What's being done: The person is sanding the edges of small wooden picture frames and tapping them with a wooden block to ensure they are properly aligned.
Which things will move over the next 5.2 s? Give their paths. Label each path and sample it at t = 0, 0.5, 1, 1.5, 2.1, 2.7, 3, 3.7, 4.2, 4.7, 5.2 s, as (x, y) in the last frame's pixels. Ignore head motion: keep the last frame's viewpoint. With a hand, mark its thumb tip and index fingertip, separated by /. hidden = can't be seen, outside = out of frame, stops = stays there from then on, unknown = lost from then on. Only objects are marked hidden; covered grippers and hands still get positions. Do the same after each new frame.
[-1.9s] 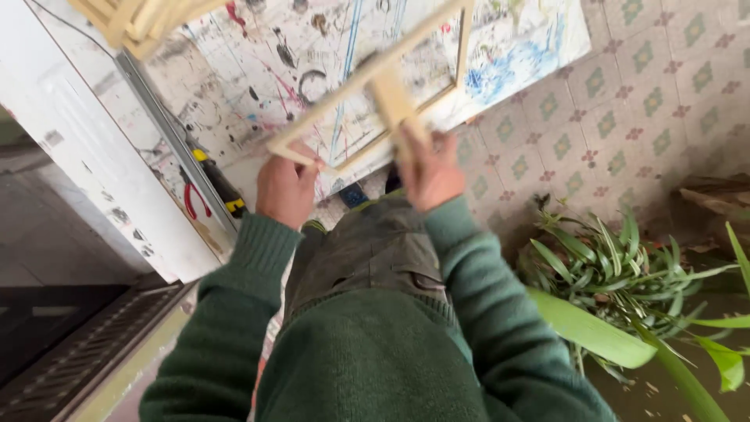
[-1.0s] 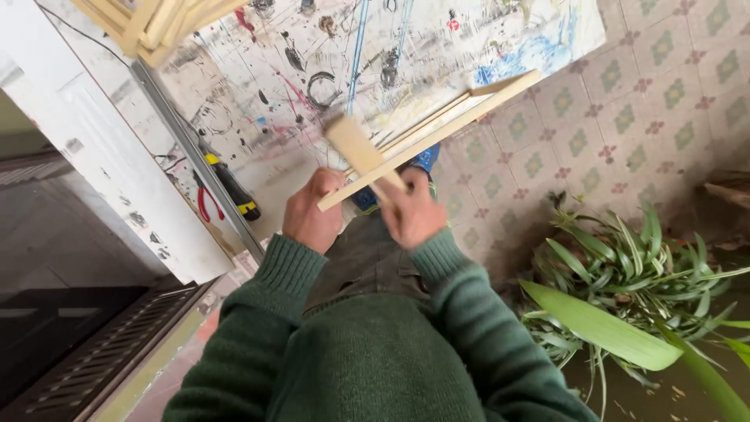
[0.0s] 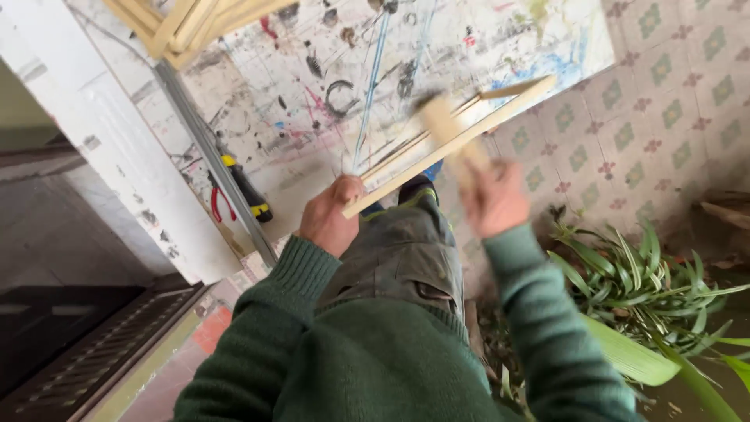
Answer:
thin rectangular wooden picture frame: (436, 143) (435, 136) (400, 110) (369, 81) (377, 97) (343, 89) (397, 121) (438, 145) (438, 147) (431, 140) (364, 77)
wooden sanding block: (454, 141) (470, 104) (421, 121) (406, 142) (518, 265) (471, 249) (434, 212) (393, 167) (440, 127) (408, 113) (390, 150)
left hand: (353, 192)/(347, 194) (356, 192)/(353, 191) (343, 171)/(341, 173) (325, 144)/(314, 133) (320, 112)/(304, 102) (301, 157)/(297, 142) (342, 179)/(337, 171) (354, 185)/(354, 181) (354, 189)/(356, 183) (353, 185)/(353, 176) (341, 137)/(332, 124)
right hand: (462, 185)/(464, 155) (467, 160)/(477, 132) (433, 173)/(436, 149) (415, 191)/(415, 163) (511, 301)/(538, 273) (473, 287)/(490, 256) (443, 250)/(462, 217) (412, 210)/(410, 180) (435, 179)/(444, 151) (411, 170)/(419, 140) (409, 192)/(414, 160)

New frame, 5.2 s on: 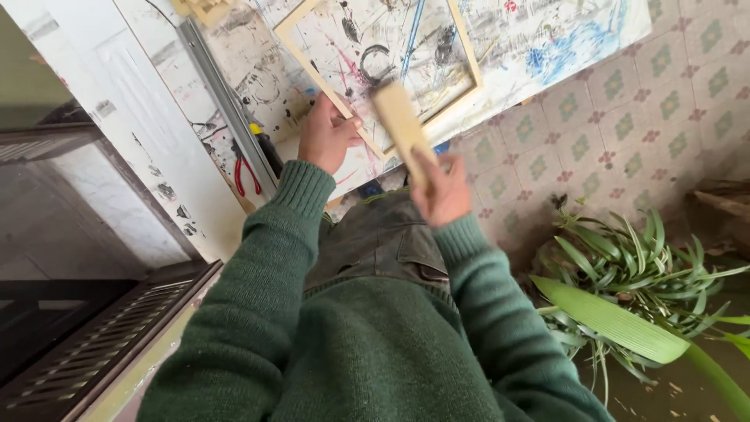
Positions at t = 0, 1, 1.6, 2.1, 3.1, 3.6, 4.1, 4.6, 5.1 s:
thin rectangular wooden picture frame: (381, 56) (383, 61) (381, 61) (382, 67) (375, 74) (380, 72) (404, 74) (400, 71) (444, 124)
wooden sanding block: (405, 132) (447, 138) (393, 170) (401, 188) (481, 138) (487, 139) (475, 131) (470, 119) (446, 99)
left hand: (356, 118)/(347, 104) (349, 118)/(341, 100) (348, 117)/(342, 97) (350, 119)/(341, 99) (349, 123)/(339, 108) (350, 131)/(341, 117) (363, 143)/(354, 129) (361, 142)/(352, 131) (364, 166)/(366, 158)
right hand: (423, 176)/(430, 143) (448, 185)/(449, 155) (396, 212)/(404, 184) (405, 224)/(410, 194) (502, 175)/(496, 146) (508, 175)/(500, 145) (485, 172)/(484, 143) (477, 161)/(483, 135) (447, 152)/(455, 119)

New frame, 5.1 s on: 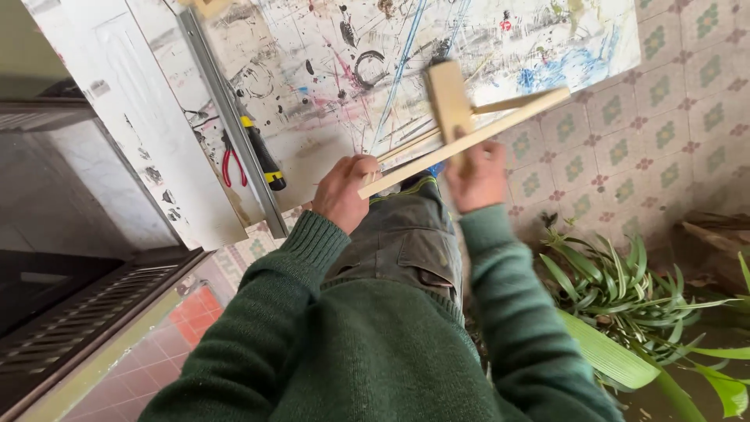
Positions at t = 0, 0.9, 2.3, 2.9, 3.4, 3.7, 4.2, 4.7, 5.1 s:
thin rectangular wooden picture frame: (451, 138) (448, 138) (446, 136) (453, 132) (448, 133) (447, 137) (439, 129) (434, 130) (430, 122)
wooden sanding block: (452, 113) (409, 122) (402, 167) (434, 109) (409, 111) (456, 154) (455, 130) (449, 127) (456, 139)
left hand: (368, 174)/(371, 167) (362, 177)/(367, 169) (358, 181)/(361, 172) (361, 181)/(365, 173) (356, 180)/(360, 172) (353, 180)/(360, 172) (352, 179)/(358, 167) (355, 171)/(357, 164) (354, 166)/(354, 159)
right hand: (449, 165)/(460, 133) (415, 173)/(418, 141) (420, 210)/(418, 179) (429, 164)/(439, 139) (408, 162)/(417, 132) (457, 189)/(471, 170) (454, 179)/(462, 153) (448, 172)/(457, 147) (464, 186)/(468, 154)

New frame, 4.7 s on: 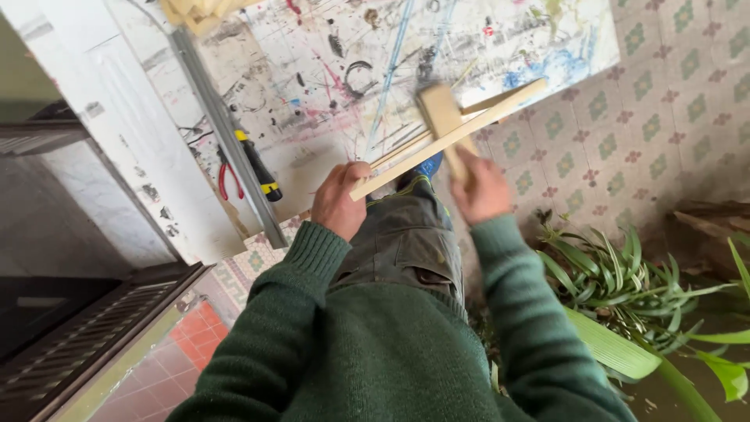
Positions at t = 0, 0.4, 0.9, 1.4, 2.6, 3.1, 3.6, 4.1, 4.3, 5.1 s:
thin rectangular wooden picture frame: (438, 138) (434, 131) (410, 105) (342, 69) (363, 68) (366, 92) (483, 81) (516, 67) (523, 69) (530, 93)
wooden sanding block: (449, 134) (458, 146) (449, 134) (435, 127) (535, 270) (606, 255) (704, 235) (698, 211) (698, 187) (632, 67)
left hand: (362, 180)/(365, 174) (362, 177)/(362, 170) (361, 167)/(360, 163) (328, 139)/(319, 127) (338, 139)/(333, 123) (404, 166)/(392, 146) (511, 166)/(514, 162) (551, 150)/(555, 141) (553, 151)/(556, 144) (566, 162)/(547, 99)
right hand: (450, 178)/(458, 152) (467, 191)/(470, 160) (459, 182)/(459, 153) (441, 170)/(446, 141) (519, 308)/(545, 285) (590, 293)/(627, 265) (681, 277)/(725, 246) (683, 252)/(719, 220) (689, 229)/(712, 192) (644, 92)/(635, 59)

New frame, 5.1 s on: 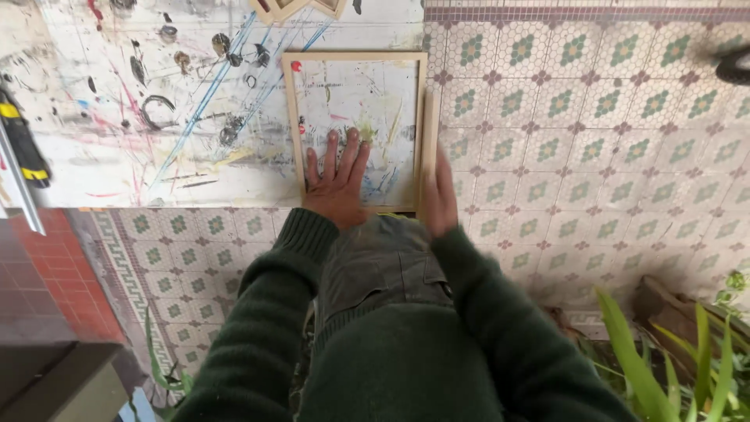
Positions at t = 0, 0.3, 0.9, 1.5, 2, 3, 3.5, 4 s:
thin rectangular wooden picture frame: (356, 131) (358, 133) (358, 133) (358, 133) (358, 133) (374, 154) (340, 152) (332, 147)
wooden sanding block: (430, 147) (427, 184) (437, 105) (428, 68) (425, 108) (480, 258) (435, 203) (425, 102)
left hand: (365, 208)/(361, 144) (362, 216)/(365, 145) (359, 206)/(363, 147) (362, 209)/(357, 145) (361, 220)/(357, 146) (348, 230)/(343, 227) (370, 216)/(371, 212) (371, 219)/(358, 143)
right hand: (430, 172)/(435, 141) (429, 198)/(436, 170) (433, 135)/(448, 103) (428, 95)/(441, 61) (425, 164)/(430, 131) (478, 263)/(489, 246) (444, 219)/(442, 194) (429, 131)/(433, 101)

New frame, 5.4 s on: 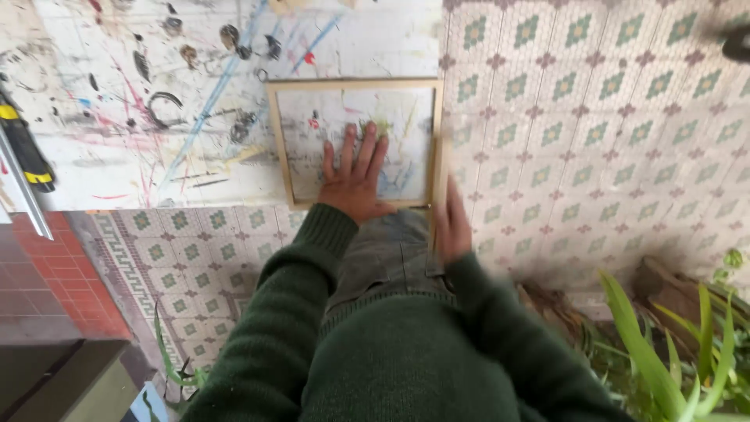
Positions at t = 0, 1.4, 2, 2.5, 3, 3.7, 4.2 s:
thin rectangular wooden picture frame: (357, 143) (350, 165) (356, 134) (365, 124) stops
wooden sanding block: (439, 193) (507, 289) (474, 242) (455, 207) (442, 84) (434, 200) (436, 175)
left hand: (397, 210)/(381, 137) (283, 200)/(287, 197) (384, 209)/(385, 204) (379, 196)/(383, 190) (385, 216)/(384, 141) (387, 201)/(386, 138) (385, 205)/(386, 140)
right hand: (439, 200)/(450, 172) (490, 305)/(512, 287) (466, 258)/(486, 232) (455, 221)/(467, 191) (445, 107)/(455, 75) (439, 206)/(443, 179) (435, 190)/(444, 162)

